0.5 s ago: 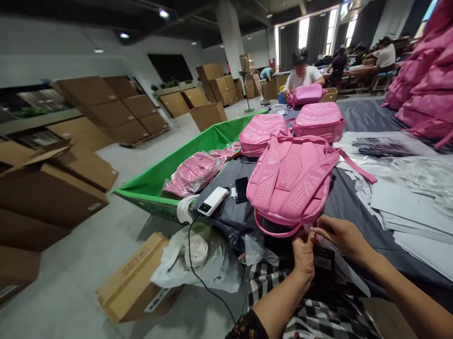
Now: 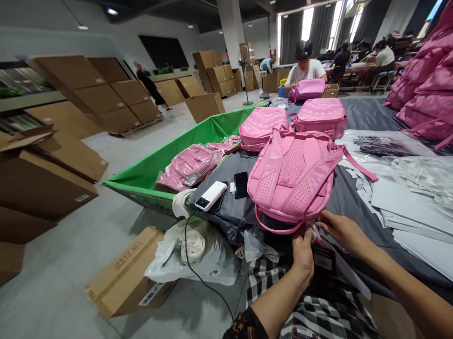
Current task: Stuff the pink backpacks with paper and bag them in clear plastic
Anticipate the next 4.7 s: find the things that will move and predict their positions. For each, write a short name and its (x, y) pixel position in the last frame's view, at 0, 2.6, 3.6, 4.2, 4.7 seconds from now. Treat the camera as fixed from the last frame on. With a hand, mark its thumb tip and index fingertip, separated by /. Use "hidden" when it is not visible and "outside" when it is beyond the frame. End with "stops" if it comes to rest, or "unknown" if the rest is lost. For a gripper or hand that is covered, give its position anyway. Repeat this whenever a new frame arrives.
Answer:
pink backpack: (293, 179) (300, 174) (315, 183) (315, 169) (353, 157)
left hand: (312, 226)/(311, 221) (252, 155)/(256, 159) (301, 145)/(292, 153) (350, 163)/(351, 167) (351, 160)/(346, 150)
right hand: (318, 224)/(322, 226) (263, 164)/(272, 170) (317, 212)/(315, 215) (349, 153)/(355, 155) (357, 151)/(371, 152)

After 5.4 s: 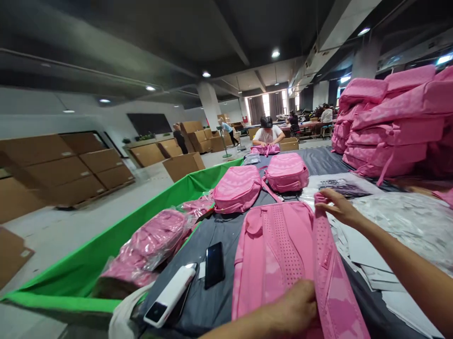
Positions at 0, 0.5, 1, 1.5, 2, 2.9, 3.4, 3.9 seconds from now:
pink backpack: (290, 264) (288, 263) (284, 255) (287, 253) (289, 280) (294, 267) (285, 255) (298, 275)
left hand: (330, 298)/(339, 297) (289, 281)/(290, 298) unknown
right hand: (312, 205)/(316, 204) (279, 213)/(282, 205) (281, 219)/(283, 208) (284, 226)/(283, 215) (289, 235)/(288, 225) (301, 216)/(298, 211) (255, 217)/(256, 214) (267, 240)/(263, 236)

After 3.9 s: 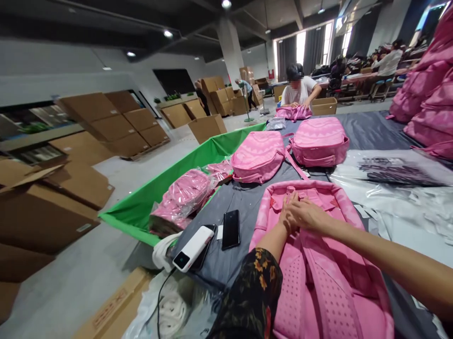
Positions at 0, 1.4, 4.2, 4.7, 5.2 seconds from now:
pink backpack: (319, 264) (310, 244) (310, 243) (308, 234) (308, 232)
pink backpack: hidden hidden (328, 152) (328, 152) (312, 137)
left hand: (301, 209)/(305, 202) (315, 281)/(315, 272) (318, 225)/(314, 204) (321, 226)/(314, 204) (315, 224)/(313, 205)
right hand: (286, 221)/(283, 214) (307, 321)/(307, 324) unknown

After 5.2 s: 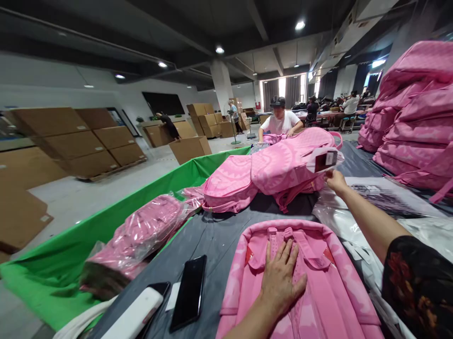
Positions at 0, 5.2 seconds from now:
pink backpack: (294, 287) outside
pink backpack: (292, 165) (310, 181)
left hand: (302, 273)/(299, 245) outside

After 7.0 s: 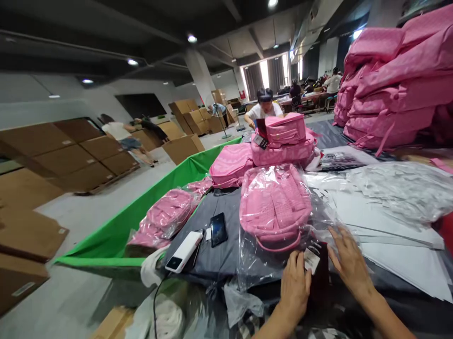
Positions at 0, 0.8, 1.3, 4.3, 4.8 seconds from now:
clear plastic bag: (280, 226) (280, 227) (280, 227) (287, 222) (292, 228)
dark hang tag with white label: (316, 264) (326, 278) (332, 278) hidden hidden
left hand: (303, 268)/(303, 251) (321, 259)/(311, 264) (317, 269)/(314, 269) (231, 273)/(235, 287) (225, 292)/(229, 279)
right hand: (331, 244)/(329, 227) (332, 257)/(332, 267) (333, 270)/(337, 274) unknown

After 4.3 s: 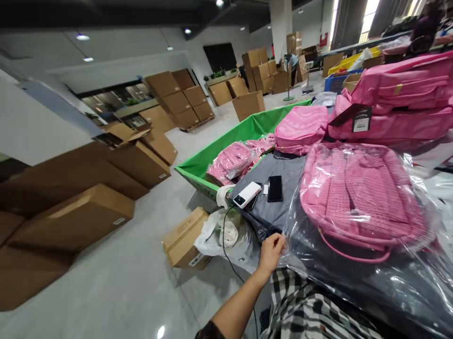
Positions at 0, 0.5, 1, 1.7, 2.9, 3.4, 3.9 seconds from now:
clear plastic bag: (357, 217) (357, 224) (357, 220) (364, 213) (350, 207) (347, 208) (344, 205)
left hand: (286, 233)/(285, 244) (275, 242)/(279, 234) (282, 232)/(288, 234) (351, 246)/(338, 230) (348, 228)/(330, 230) (356, 230)/(331, 228) (346, 225)/(327, 226)

